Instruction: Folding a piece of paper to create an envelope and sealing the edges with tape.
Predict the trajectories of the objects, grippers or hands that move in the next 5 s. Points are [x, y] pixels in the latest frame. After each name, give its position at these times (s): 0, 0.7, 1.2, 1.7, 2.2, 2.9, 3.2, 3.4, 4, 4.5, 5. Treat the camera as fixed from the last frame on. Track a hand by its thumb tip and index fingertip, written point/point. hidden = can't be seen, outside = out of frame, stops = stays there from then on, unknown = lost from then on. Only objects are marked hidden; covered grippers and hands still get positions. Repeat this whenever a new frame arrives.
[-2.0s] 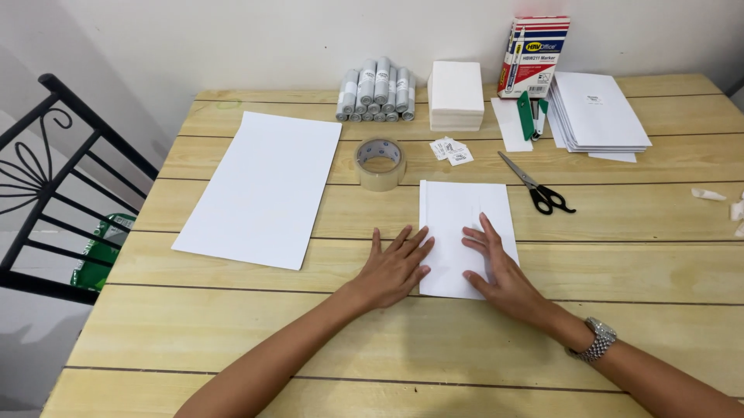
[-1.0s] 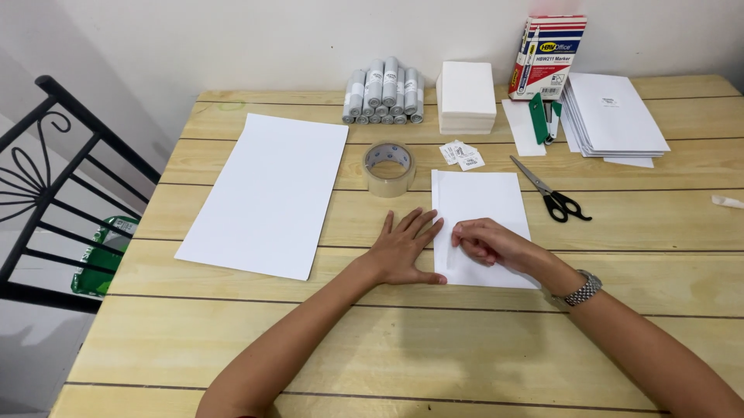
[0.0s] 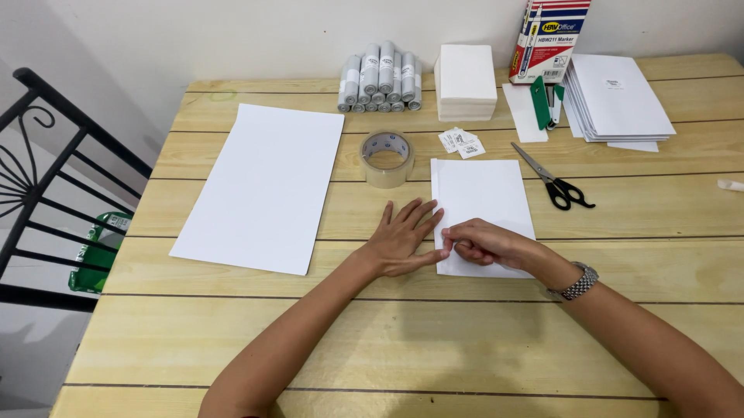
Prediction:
roll of clear packing tape: [387, 159] [387, 159] [387, 159] [387, 159] [387, 159] [387, 159] [387, 159] [403, 164] [493, 168] [513, 190] [510, 204]
left hand: [447, 253]/[443, 213] [450, 270]/[443, 214] [446, 274]/[444, 213] [447, 275]/[444, 214] [444, 261]/[443, 214] [440, 236]/[439, 206] [391, 192]/[395, 161] [405, 186]/[406, 166] [486, 216]/[476, 193] [498, 240]/[497, 224] [499, 248]/[492, 228]
right hand: [443, 229]/[446, 252] [442, 233]/[446, 251] [441, 263]/[445, 251] [443, 264]/[448, 239] [441, 253]/[455, 215] [445, 230]/[452, 201] [457, 244]/[452, 212] [470, 234]/[464, 205] [546, 175]/[542, 108] [578, 147]/[531, 142] [529, 165]/[531, 159]

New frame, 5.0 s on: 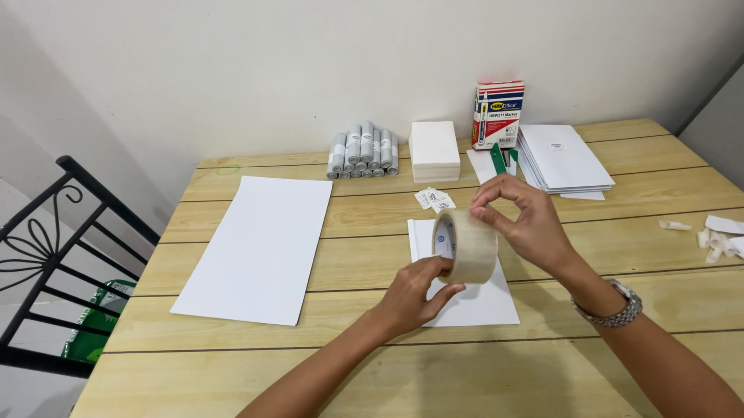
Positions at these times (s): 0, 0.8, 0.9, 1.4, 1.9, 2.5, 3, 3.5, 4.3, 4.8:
roll of clear packing tape: [464, 246] [456, 264] [458, 266] [458, 276] stops
left hand: [461, 286]/[454, 269] [469, 275]/[452, 256] [473, 278]/[455, 261] [448, 241]/[428, 223] [454, 214]/[451, 211] [450, 219]/[446, 219] [449, 210]/[444, 210] [451, 203]/[447, 204] [458, 198]/[454, 199] [448, 195]/[449, 195]
right hand: [473, 213]/[474, 208] [473, 190]/[477, 189] [476, 191]/[480, 191] [477, 207]/[478, 207] [480, 221]/[469, 218] [482, 223]/[463, 213] [479, 257]/[492, 192] [466, 296]/[470, 240] [470, 295]/[468, 244] [527, 241]/[524, 228]

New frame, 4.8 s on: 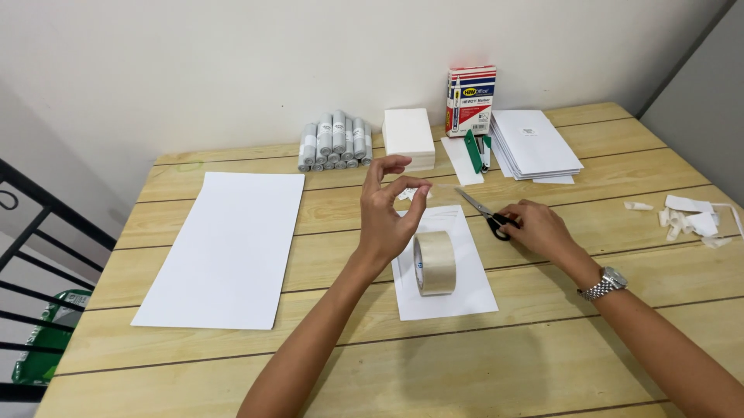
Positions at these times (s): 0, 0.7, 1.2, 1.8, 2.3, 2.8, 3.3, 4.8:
roll of clear packing tape: [435, 262] [435, 262] [435, 262] [435, 262] [435, 262] [435, 262] [435, 262] [414, 240]
black-handled scissors: [492, 216] [501, 222] [543, 199] [508, 202] [503, 202] [505, 205] [506, 206] [494, 205]
left hand: [426, 186]/[427, 186] [421, 194]/[430, 186] [411, 204]/[431, 189] [413, 213]/[432, 198] [414, 215]/[432, 200] [412, 215]/[431, 199] [413, 213]/[428, 197] [411, 255]/[364, 193]
right hand: [503, 228]/[501, 215] [520, 230]/[515, 224] [560, 217]/[543, 196] [543, 222]/[506, 187] [537, 220]/[499, 187] [536, 214]/[502, 194] [537, 212]/[503, 193] [505, 220]/[504, 206]

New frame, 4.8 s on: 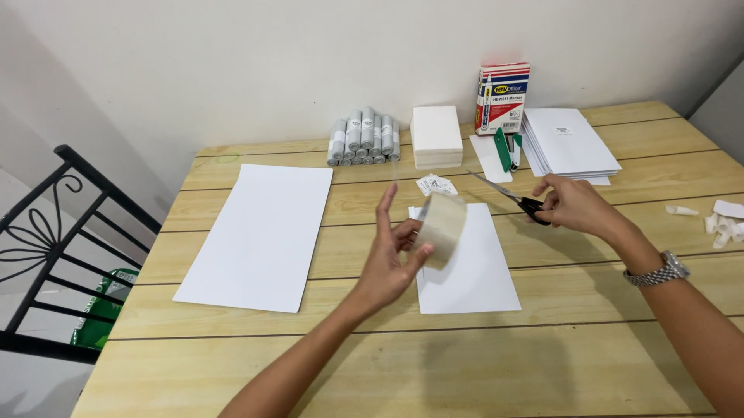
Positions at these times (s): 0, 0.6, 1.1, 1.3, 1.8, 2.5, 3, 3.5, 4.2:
roll of clear packing tape: [438, 230] [357, 233] stops
short strip of clear tape: [394, 172] [383, 194] [384, 197] [400, 203] [436, 221] [444, 254] [430, 263] [418, 258] [418, 263]
left hand: [434, 245]/[391, 184] [365, 253]/[375, 206] [371, 257]/[377, 209] [398, 254]/[394, 207] [391, 244]/[429, 229] [422, 286]/[410, 241] [423, 289]/[416, 252] stops
right hand: [533, 218]/[533, 203] [537, 228]/[542, 219] [535, 230]/[539, 220] [515, 208]/[517, 200] [445, 222]/[444, 213] [457, 242]/[459, 241] [436, 240]/[439, 255] [416, 242]/[423, 257] [416, 252]/[424, 262]

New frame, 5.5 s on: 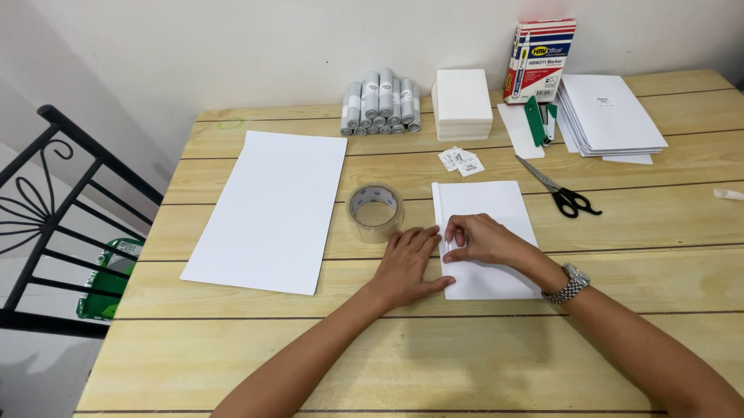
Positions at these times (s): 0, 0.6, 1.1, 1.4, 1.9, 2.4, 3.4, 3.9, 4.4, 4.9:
roll of clear packing tape: [375, 211] [375, 211] [375, 211] [375, 211] [375, 211] [375, 211] [464, 197] [524, 249] [523, 253] [506, 236]
left hand: [452, 280]/[441, 238] [453, 278]/[442, 231] [453, 278]/[442, 230] [453, 278]/[442, 229] [453, 278]/[442, 226] [456, 280]/[442, 225] [462, 238]/[453, 213] [507, 296]/[502, 289] [505, 297]/[506, 291] [513, 269]/[493, 254]
right hand: [450, 259]/[450, 243] [445, 245]/[450, 215] [451, 236]/[456, 215] [453, 258]/[457, 223] [456, 244]/[447, 234] [466, 257]/[443, 242] [539, 204]/[544, 154] [605, 209]/[561, 162] [577, 213]/[575, 207] [535, 164]/[541, 158]

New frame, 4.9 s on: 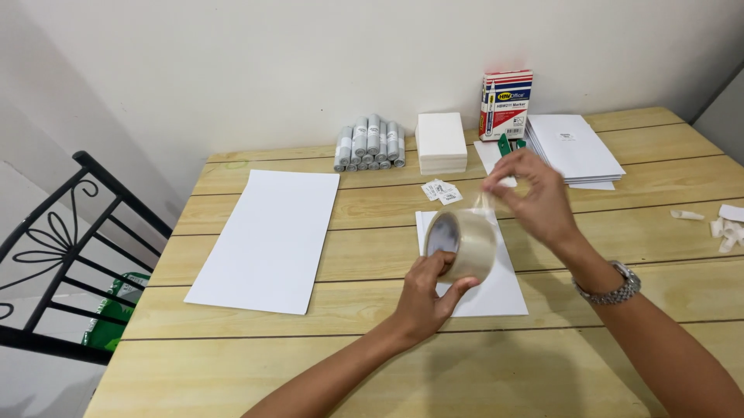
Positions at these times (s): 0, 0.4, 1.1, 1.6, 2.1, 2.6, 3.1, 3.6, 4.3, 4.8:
black-handled scissors: [527, 217] [527, 217] [527, 217] [527, 217] [527, 217] [527, 217] [527, 217] [527, 217] [531, 225] [591, 296]
left hand: [472, 277]/[455, 265] [454, 250]/[444, 252] [474, 260]/[463, 261] [473, 257]/[463, 258] [463, 198]/[454, 185] [464, 199]/[459, 198] [467, 197]/[462, 198] [458, 198]/[461, 200] [451, 202]/[461, 202] [451, 199]/[463, 196]
right hand: [486, 187]/[489, 181] [485, 169]/[486, 166] [485, 181]/[486, 175] [485, 181]/[486, 176] [490, 193]/[483, 186] [492, 198]/[484, 190] [496, 201]/[521, 146] [543, 223]/[542, 213] [545, 238]/[548, 232] [574, 246]/[563, 246]

